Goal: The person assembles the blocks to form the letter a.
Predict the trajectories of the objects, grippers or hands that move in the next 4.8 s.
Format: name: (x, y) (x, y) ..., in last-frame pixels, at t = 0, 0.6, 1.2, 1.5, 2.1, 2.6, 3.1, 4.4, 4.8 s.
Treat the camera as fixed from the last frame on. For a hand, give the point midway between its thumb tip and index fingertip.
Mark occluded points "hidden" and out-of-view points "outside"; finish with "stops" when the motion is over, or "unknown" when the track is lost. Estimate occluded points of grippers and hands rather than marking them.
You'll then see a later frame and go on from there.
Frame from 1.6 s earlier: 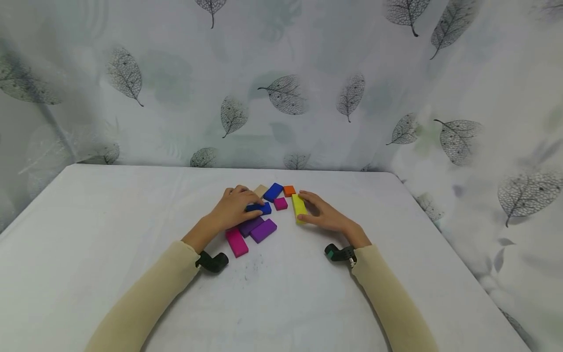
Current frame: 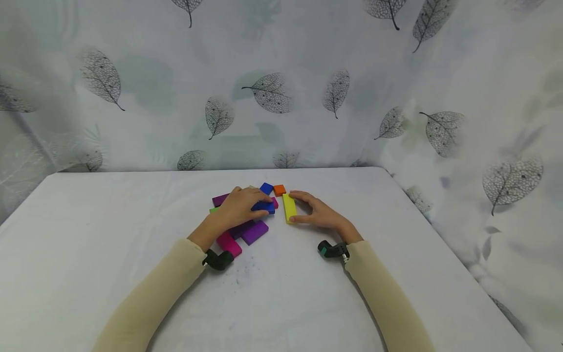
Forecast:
yellow rectangular block: (289, 208) (289, 208) (288, 210) (289, 211) (289, 214) (288, 217) (289, 218) stops

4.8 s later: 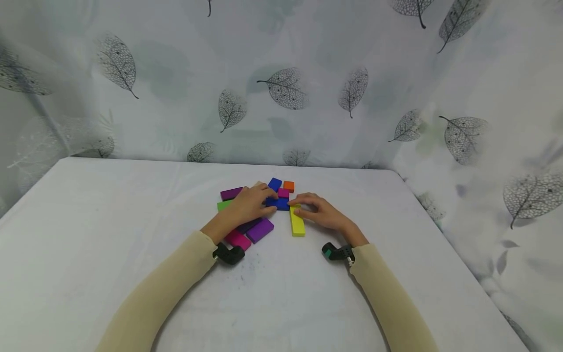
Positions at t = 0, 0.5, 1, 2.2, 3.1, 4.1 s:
left hand: (279, 204) (278, 195) (277, 189) (279, 186) (279, 185) (275, 189)

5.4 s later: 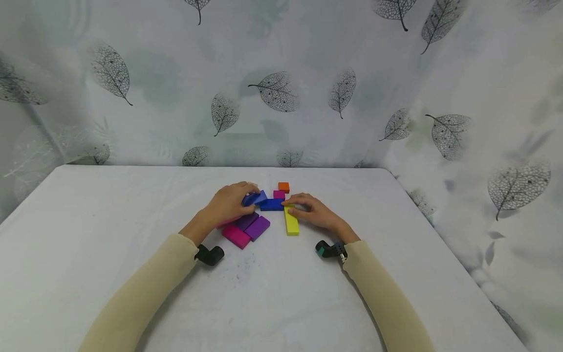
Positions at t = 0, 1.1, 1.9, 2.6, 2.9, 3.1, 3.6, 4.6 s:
left hand: (259, 200) (250, 206) (251, 209) (250, 209) (249, 207) (247, 204) (248, 202) (272, 195)

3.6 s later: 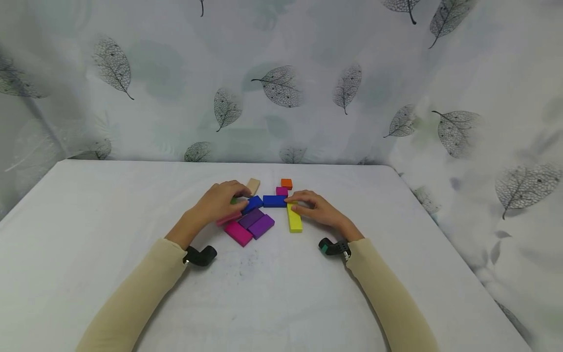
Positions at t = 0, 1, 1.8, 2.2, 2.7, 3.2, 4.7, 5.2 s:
left hand: (251, 199) (276, 192) (286, 187) (287, 184) stops

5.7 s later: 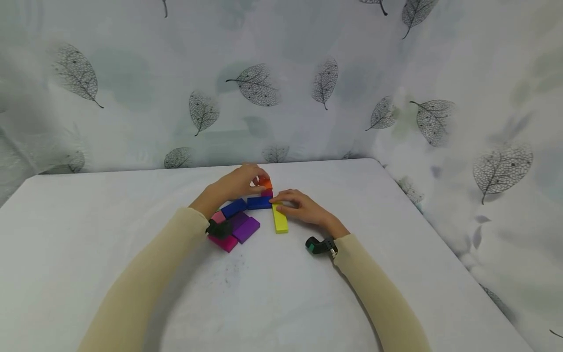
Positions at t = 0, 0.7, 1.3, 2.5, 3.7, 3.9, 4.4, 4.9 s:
small orange block: (265, 183) (263, 192) (267, 201) (276, 225) (283, 240) stops
left hand: (270, 187) (267, 195) (272, 203) (278, 225) (285, 241) stops

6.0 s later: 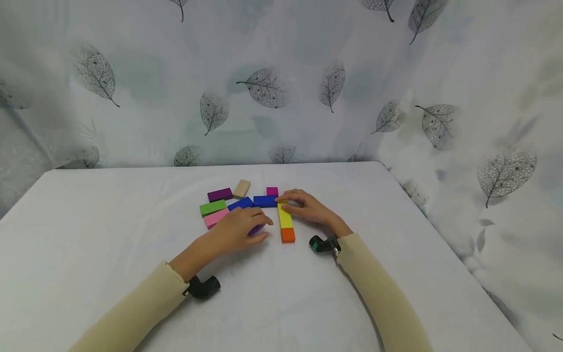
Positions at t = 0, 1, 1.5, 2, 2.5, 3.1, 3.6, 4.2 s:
bright purple rectangular block: (257, 229) (255, 228) (257, 231) (260, 233) (264, 234) (267, 235) stops

